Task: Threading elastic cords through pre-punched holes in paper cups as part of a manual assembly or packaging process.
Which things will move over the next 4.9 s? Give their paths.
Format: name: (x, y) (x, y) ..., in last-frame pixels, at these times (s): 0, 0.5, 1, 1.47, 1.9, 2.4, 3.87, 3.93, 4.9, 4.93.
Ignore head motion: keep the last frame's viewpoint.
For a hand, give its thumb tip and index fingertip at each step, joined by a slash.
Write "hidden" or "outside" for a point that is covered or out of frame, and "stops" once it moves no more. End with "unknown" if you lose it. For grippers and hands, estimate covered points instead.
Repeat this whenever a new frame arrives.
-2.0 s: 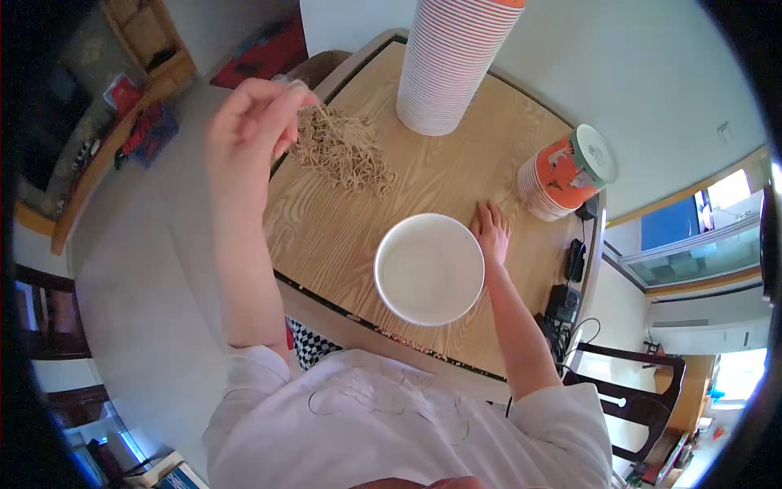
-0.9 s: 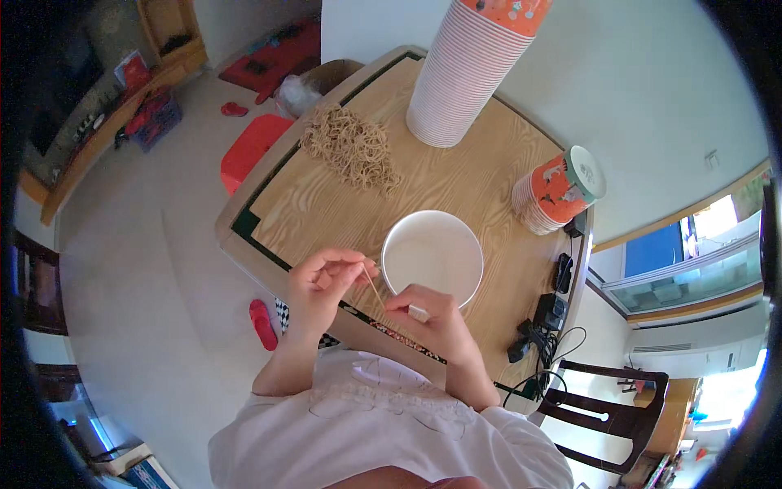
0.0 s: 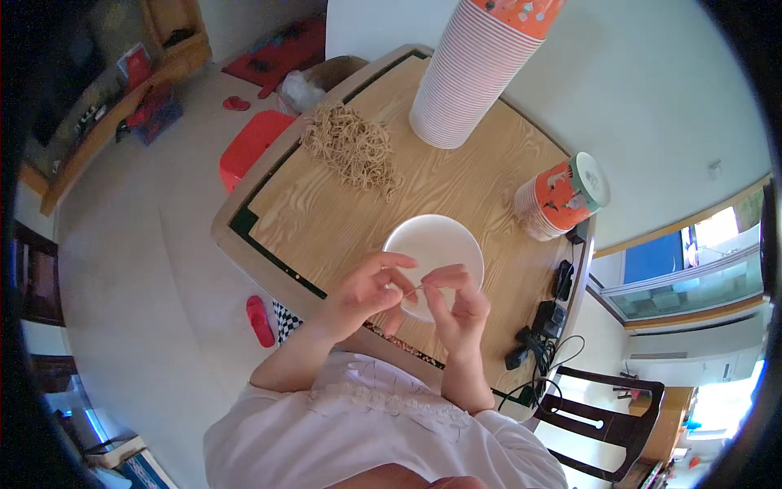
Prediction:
paper cup with white interior: (434, 259) (434, 259) (396, 288) (394, 292) (396, 294) (411, 295) (394, 299) stops
tan elastic cord: (414, 290) (453, 253) (435, 261) (432, 261) (442, 259) (446, 261) (368, 249) (369, 249) (360, 253) (359, 253)
left hand: (400, 295)/(413, 269) (441, 261)/(449, 248) (429, 263)/(426, 257) (423, 267)/(421, 261) (435, 262)/(433, 259) (439, 265)/(435, 261) (432, 267)/(427, 264) stops
right hand: (425, 289)/(428, 287) (461, 261)/(464, 259) (438, 268)/(442, 267) (438, 271)/(441, 260) (447, 266)/(446, 263) (474, 258)/(465, 259) (447, 273)/(444, 261) (449, 274)/(446, 262) (457, 267)/(454, 266) (456, 267)/(452, 265)

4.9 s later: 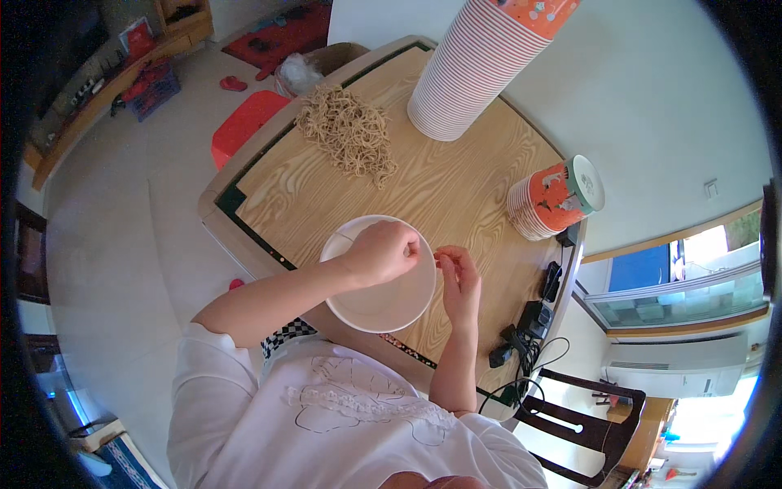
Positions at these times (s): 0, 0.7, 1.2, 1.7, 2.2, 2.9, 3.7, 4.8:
paper cup with white interior: (380, 289) (379, 288) (379, 292) (395, 317) (401, 339) stops
tan elastic cord: (347, 238) (351, 235) (355, 234) (436, 263) (430, 284) (413, 283) stops
left hand: (415, 257)/(414, 256) (414, 259)/(412, 259) (420, 260)/(420, 252) (425, 269)/(417, 259) (435, 279)/(428, 279) (415, 278)/(407, 275) (413, 267)/(402, 271) (416, 269)/(415, 274)
right hand: (445, 259)/(442, 257) (436, 264)/(433, 251) (435, 265)/(433, 257) (446, 255)/(442, 256) (441, 260)/(434, 259) (423, 263)/(423, 273) (428, 268)/(427, 267) (429, 275)/(428, 273)

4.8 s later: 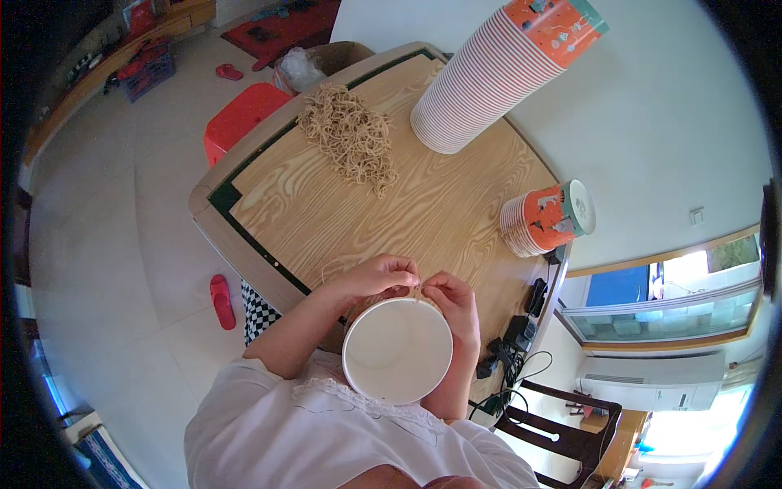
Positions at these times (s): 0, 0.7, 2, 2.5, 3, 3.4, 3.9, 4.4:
tan elastic cord: (415, 292) (422, 290) (404, 283) (412, 284) (413, 277) stops
left hand: (416, 283)/(414, 287) (417, 283)/(423, 281) (401, 273)/(402, 270) (407, 285)/(412, 278) (408, 278)/(410, 270) (409, 282)/(408, 274) (405, 276)/(401, 271) (407, 266)/(404, 268)
right hand: (426, 289)/(426, 287) (429, 286)/(431, 283) (442, 280)/(422, 292) (437, 281)/(424, 289) (419, 281)/(417, 281) (418, 280)/(417, 282) (416, 276)/(415, 275) (413, 276)/(411, 275)

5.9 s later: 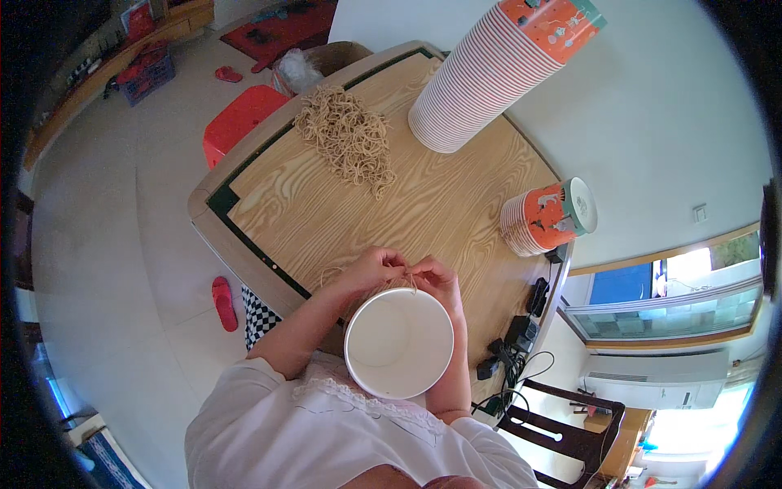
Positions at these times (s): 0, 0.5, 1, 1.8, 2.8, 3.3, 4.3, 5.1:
paper cup with white interior: (398, 344) (395, 349) (399, 348) (412, 278) (405, 289) (407, 300) (405, 310) (409, 311)
tan elastic cord: (408, 278) (408, 285) (410, 281) (369, 257) (374, 287) (383, 298) (367, 326) (378, 331)
left hand: (407, 271)/(405, 271) (406, 270)/(404, 268) (399, 258)/(399, 259) (373, 246)/(388, 232) (377, 262)/(383, 259) (389, 260)/(400, 256) (418, 266)/(422, 258) (437, 283)/(436, 279)
right hand: (409, 279)/(410, 274) (412, 297)/(412, 294) (427, 297)/(420, 287) (436, 325)/(435, 320) (434, 303)/(429, 293) (426, 302)/(424, 292) (430, 294)/(435, 289) (443, 288)/(446, 283)

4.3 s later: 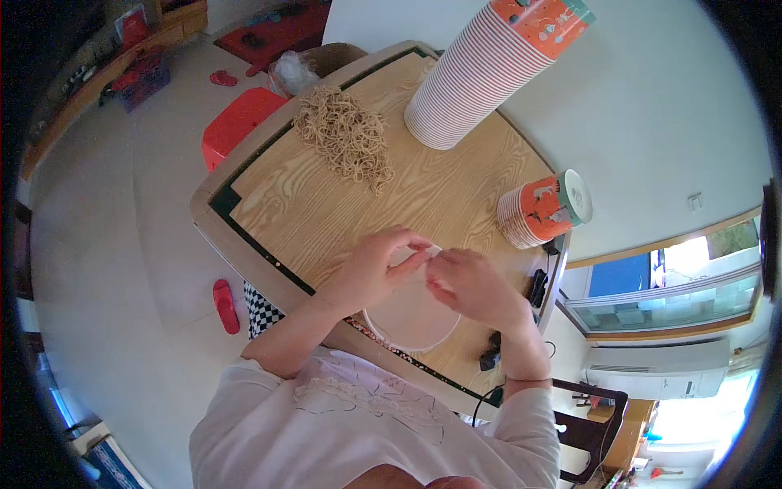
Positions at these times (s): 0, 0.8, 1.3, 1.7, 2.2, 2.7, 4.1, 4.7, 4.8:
paper cup with white interior: (411, 301) (414, 303) (414, 301) (413, 302) (383, 303) (383, 304) (386, 319) stops
tan elastic cord: (373, 318) (384, 323) (383, 320) (380, 322) (342, 332) (340, 333) (350, 347) (377, 314) (379, 314)
left hand: (422, 257)/(426, 249) (440, 275)/(440, 270) (440, 274)/(437, 270) (442, 274)/(437, 270) (418, 263)/(415, 258) (410, 267)/(407, 264) (416, 275)/(411, 268) (411, 260)/(416, 266) (411, 259)/(417, 265)
right hand: (434, 285)/(438, 280) (446, 279)/(449, 275) (450, 279)/(454, 274) (452, 275)/(454, 274) (433, 281)/(439, 275) (432, 282)/(436, 276) (444, 253)/(440, 254) (438, 258)/(434, 259) (438, 257)/(434, 258)

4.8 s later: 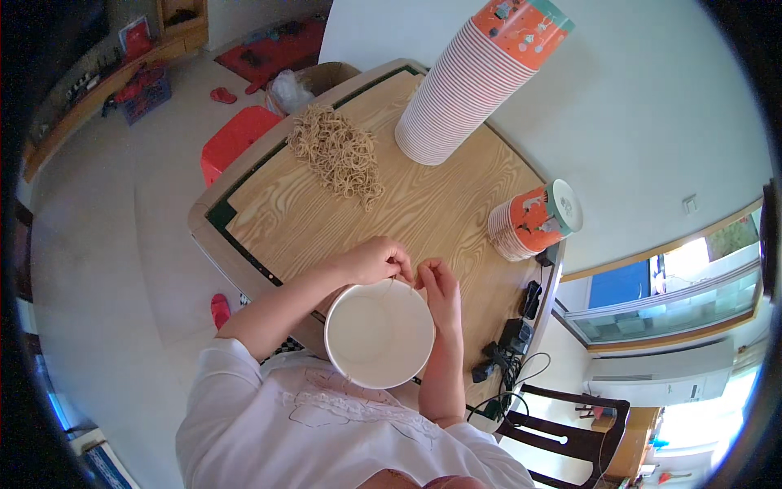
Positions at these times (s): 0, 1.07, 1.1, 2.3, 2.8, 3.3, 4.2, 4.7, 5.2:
paper cup with white interior: (379, 334) (386, 350) (386, 350) (392, 341) stops
tan elastic cord: (368, 325) (372, 353) (371, 352) (383, 334) (396, 334) (400, 333) (392, 334) stops
left hand: (399, 271)/(404, 277) (404, 291)/(404, 289) (405, 291)/(405, 290) (410, 268)/(411, 274) (408, 272)/(410, 277) (410, 278)/(410, 274) (413, 268)/(411, 277) (410, 274)/(412, 271) (410, 281)/(413, 275)

